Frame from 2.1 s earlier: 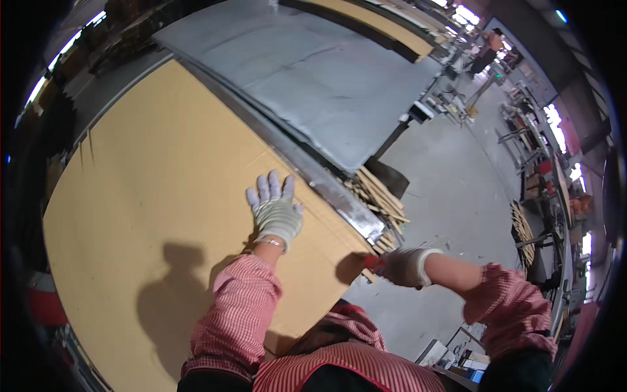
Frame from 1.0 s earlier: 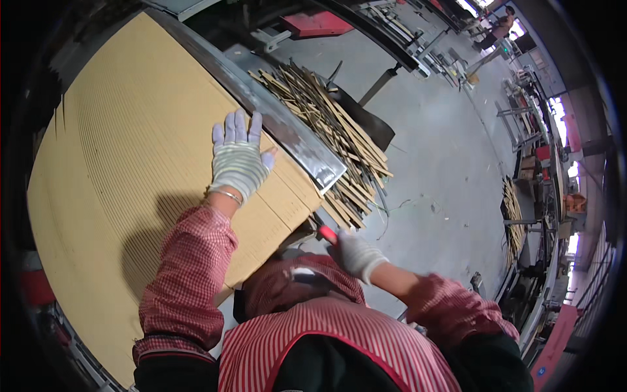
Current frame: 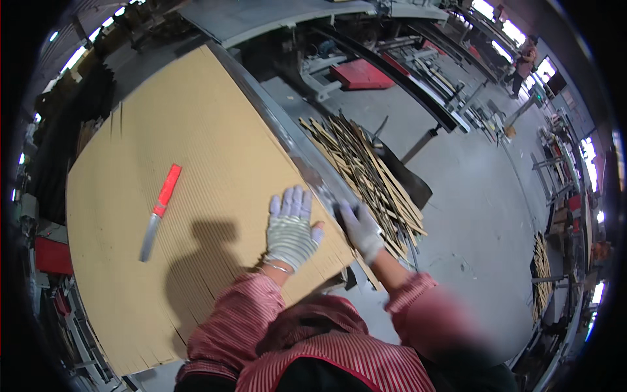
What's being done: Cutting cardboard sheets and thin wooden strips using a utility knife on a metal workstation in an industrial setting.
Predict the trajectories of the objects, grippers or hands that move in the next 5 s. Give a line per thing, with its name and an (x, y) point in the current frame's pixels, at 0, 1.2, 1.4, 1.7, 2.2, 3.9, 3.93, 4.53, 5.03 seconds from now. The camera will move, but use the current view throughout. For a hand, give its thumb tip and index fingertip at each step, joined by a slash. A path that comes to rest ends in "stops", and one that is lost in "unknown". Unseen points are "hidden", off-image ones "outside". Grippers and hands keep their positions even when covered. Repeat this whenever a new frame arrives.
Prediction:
bundle of narrow cardboard offcuts: (306, 181) (336, 236) (394, 313) (439, 300) hidden hidden hidden hidden hidden
long metal bar: (284, 137) (284, 137) (284, 137) (284, 137) (300, 142) (295, 187) stops
left hand: (318, 225)/(305, 191) (315, 222)/(302, 191) (310, 217)/(297, 187) (303, 213)/(294, 186) (166, 277)/(152, 263) (234, 298)/(228, 265) (244, 292)/(239, 260) (291, 262)/(299, 242) (292, 261)/(298, 242)
right hand: (341, 204)/(343, 206) (382, 333)/(375, 300) (440, 369)/(438, 363) (442, 375)/(463, 356) (343, 209)/(342, 182) (341, 308)/(346, 296) (344, 307)/(349, 296) (373, 283)/(372, 276) (377, 278)/(376, 273)

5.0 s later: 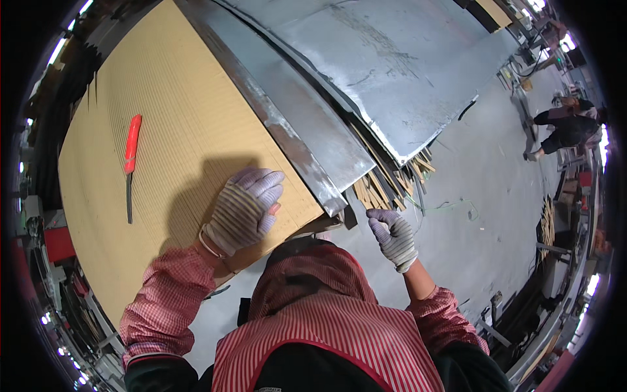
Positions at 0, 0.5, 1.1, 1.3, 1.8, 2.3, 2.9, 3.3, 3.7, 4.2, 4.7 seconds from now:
red-handled knife: (129, 168) (155, 147) (284, 309) (271, 316) (268, 320) (263, 322) (231, 307) (231, 288) (235, 293) (247, 290) (275, 280)
left hand: (268, 205)/(274, 182) (158, 165)/(151, 157) (207, 246)/(182, 218) (211, 243)/(184, 217) (217, 241)/(188, 211) (217, 240)/(192, 208) (218, 239)/(196, 207) (222, 239)/(199, 206) (224, 238)/(203, 205) (233, 234)/(219, 202) (227, 237)/(213, 207)
right hand: (373, 223)/(372, 216) (382, 255)/(387, 233) (294, 334)/(301, 321) (286, 336)/(298, 311) (288, 341)/(301, 315) (284, 344)/(299, 316) (255, 328)/(276, 312) (247, 304)/(268, 293) (253, 303)/(271, 297) (267, 301)/(284, 292) (277, 292)/(292, 286)

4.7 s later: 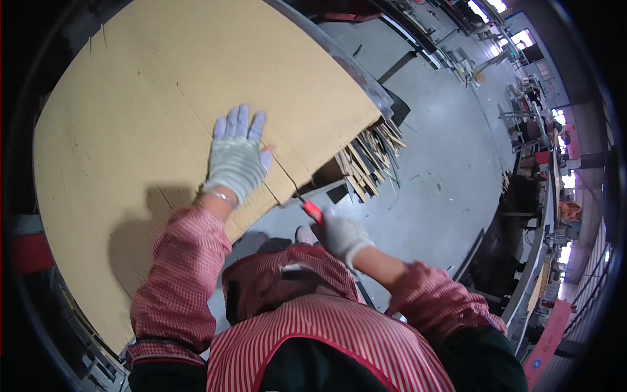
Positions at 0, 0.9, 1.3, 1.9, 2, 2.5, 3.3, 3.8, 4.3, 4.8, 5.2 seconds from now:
red-handled knife: (310, 208) (125, 161) stops
thin bundle of long cardboard strips: (230, 98) (243, 113) (264, 137) (269, 133) (277, 132) (312, 196) (439, 257) (538, 189) (409, 83) (335, 86) (336, 86)
left hand: (268, 151)/(261, 114) (170, 250)/(190, 220) (287, 249)/(295, 246) (328, 228)/(329, 225) (329, 213)/(332, 216) (335, 209)/(331, 207) (444, 282)/(438, 267) (399, 145)/(396, 143) (412, 102)/(412, 103) (399, 138)/(368, 133) (389, 161)/(379, 147)
right hand: (313, 223)/(325, 217) (320, 176)/(315, 171) (337, 234)/(318, 217) (341, 241)/(325, 217) (339, 224)/(325, 210) (364, 281)/(350, 238) (415, 381)/(425, 351) (470, 326)/(472, 298) (457, 197)/(442, 162) (409, 202)/(393, 165) (414, 188)/(386, 172)

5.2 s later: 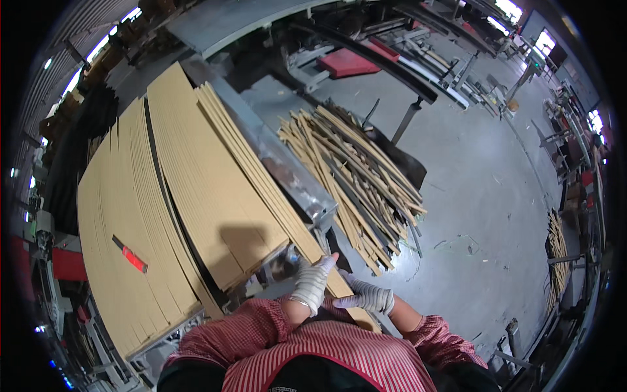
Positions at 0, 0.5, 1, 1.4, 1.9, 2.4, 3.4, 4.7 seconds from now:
thin bundle of long cardboard strips: (272, 196) (270, 197) (278, 196) (274, 213) (270, 202) (266, 205) (240, 180) (213, 131)
left hand: (331, 267)/(325, 251) (319, 256)/(326, 258) (333, 287)/(347, 255) (321, 279)/(333, 268) (305, 266)/(321, 251) (303, 192)/(302, 178) (273, 183)/(273, 179) (173, 330)/(160, 318)
right hand: (335, 305)/(329, 278) (336, 293)/(331, 275) (347, 298)/(337, 278) (360, 319)/(350, 295) (360, 316)/(350, 295) (302, 258)/(302, 250) (309, 257)/(312, 254) (298, 154)/(300, 141)

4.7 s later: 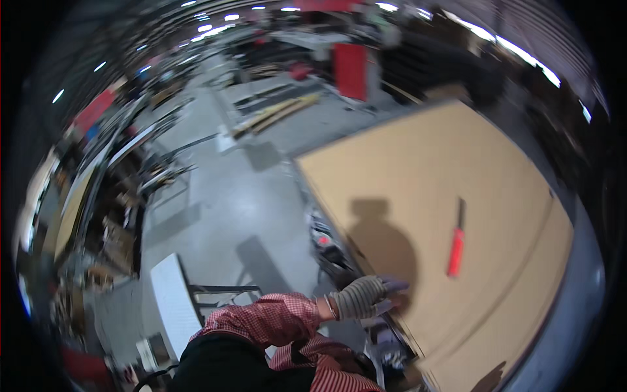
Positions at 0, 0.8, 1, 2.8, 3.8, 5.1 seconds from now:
thick bundle of cardboard strips with dark edges: hidden hidden hidden hidden (231, 30) (246, 34)
left hand: (393, 308)/(405, 286) (203, 205)/(206, 209) (182, 247)/(183, 247) (168, 125)/(169, 128) (192, 72)/(192, 75) (238, 39)/(241, 40)
right hand: outside (289, 130)/(288, 122) (252, 124)/(250, 121) (218, 111)/(221, 112) (219, 76)/(221, 78) (238, 42)/(240, 42)

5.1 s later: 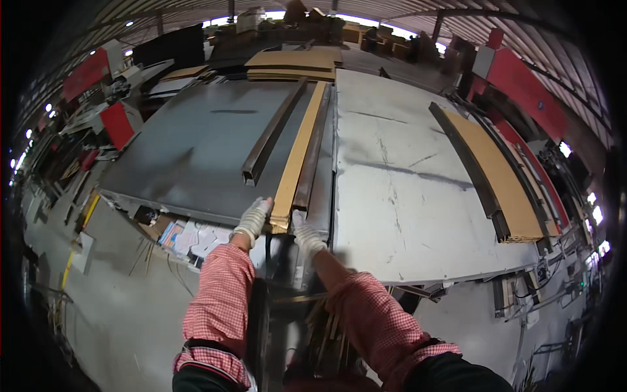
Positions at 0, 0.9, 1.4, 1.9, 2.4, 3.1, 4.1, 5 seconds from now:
thick bundle of cardboard strips with dark edges: (299, 147) (279, 227) (396, 319) (544, 302) (567, 328) hidden (588, 293) hidden
left hand: (272, 203)/(266, 201) (277, 246)/(285, 249) (419, 353)/(434, 326) (550, 371)/(555, 352) unknown
right hand: (298, 226)/(297, 217) (257, 304)/(274, 285) outside/(447, 372) (526, 386)/(546, 370) unknown

